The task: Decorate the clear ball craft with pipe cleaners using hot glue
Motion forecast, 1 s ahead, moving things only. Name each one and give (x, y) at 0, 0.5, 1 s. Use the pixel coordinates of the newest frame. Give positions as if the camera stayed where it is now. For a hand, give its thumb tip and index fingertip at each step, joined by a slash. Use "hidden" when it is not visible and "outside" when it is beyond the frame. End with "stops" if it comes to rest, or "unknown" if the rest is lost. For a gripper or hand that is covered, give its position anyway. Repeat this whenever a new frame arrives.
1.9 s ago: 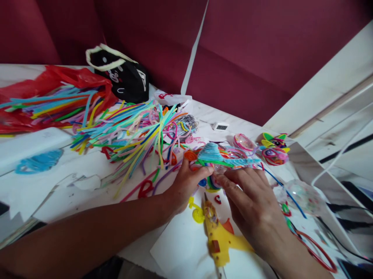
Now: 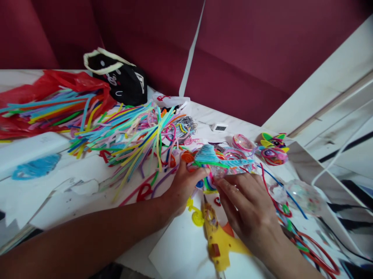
left hand: (211, 169)/(201, 160) (208, 166)/(196, 165) (210, 169)/(198, 159)
right hand: (220, 192)/(214, 182) (220, 187)/(216, 185) (218, 185)/(217, 192)

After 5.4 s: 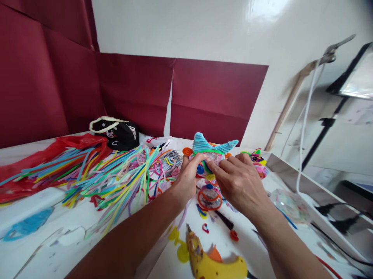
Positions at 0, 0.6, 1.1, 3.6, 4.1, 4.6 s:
right hand: (214, 168)/(207, 162) (213, 169)/(207, 162) (215, 169)/(207, 162) (214, 171)/(208, 169) (221, 171)/(210, 169) (226, 172)/(214, 172)

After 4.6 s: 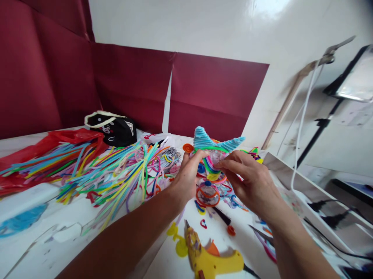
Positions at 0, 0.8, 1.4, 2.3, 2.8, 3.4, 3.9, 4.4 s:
right hand: (226, 169)/(214, 169) (226, 171)/(217, 173) (226, 171)/(220, 174) (227, 169)/(218, 173) (225, 169)/(218, 178) (224, 169)/(217, 175) stops

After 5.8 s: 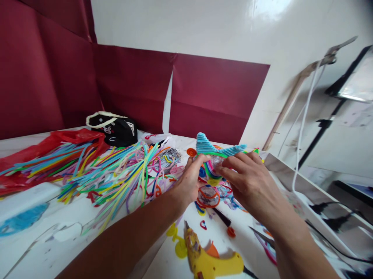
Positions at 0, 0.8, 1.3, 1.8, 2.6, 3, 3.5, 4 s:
clear ball craft with blue pipe cleaner ears: (215, 160) (216, 160) (217, 159) (219, 159) (216, 156) (207, 153) (207, 163) (200, 176)
left hand: (211, 155)/(208, 155) (211, 156)/(208, 156) (212, 156)/(212, 155) (219, 158)/(214, 157) (215, 155)/(206, 152) (209, 151)/(201, 150) (205, 160)/(202, 158) (197, 175)/(195, 172)
right hand: (222, 170)/(217, 176) (227, 169)/(218, 175) (231, 169)/(220, 175) (232, 169)/(221, 175) (234, 166)/(228, 164) (251, 240)/(238, 232) (250, 272)/(235, 249) (226, 269)/(210, 250)

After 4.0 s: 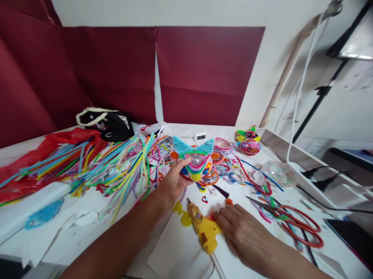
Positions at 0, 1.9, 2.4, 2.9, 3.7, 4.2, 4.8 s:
yellow hot glue gun: (205, 229) (231, 202) (242, 209) (243, 196) (234, 172) (239, 175) (245, 179)
left hand: (193, 158)/(191, 156) (190, 159)/(183, 154) (190, 159)/(183, 152) (194, 162)/(185, 153) (195, 163)/(189, 157) (192, 161)/(190, 155) (189, 160)/(188, 159)
right hand: (224, 230)/(211, 218) (241, 208)/(234, 198) (243, 218)/(235, 206) (238, 208)/(230, 198) (232, 190)/(228, 184) (239, 192)/(233, 182) (246, 199)/(240, 183)

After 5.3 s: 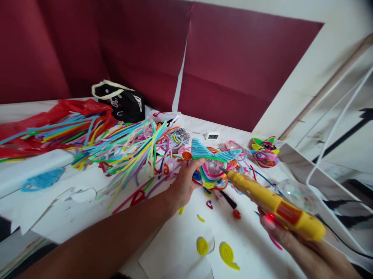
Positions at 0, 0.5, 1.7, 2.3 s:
yellow hot glue gun: (273, 205) hidden hidden (256, 208)

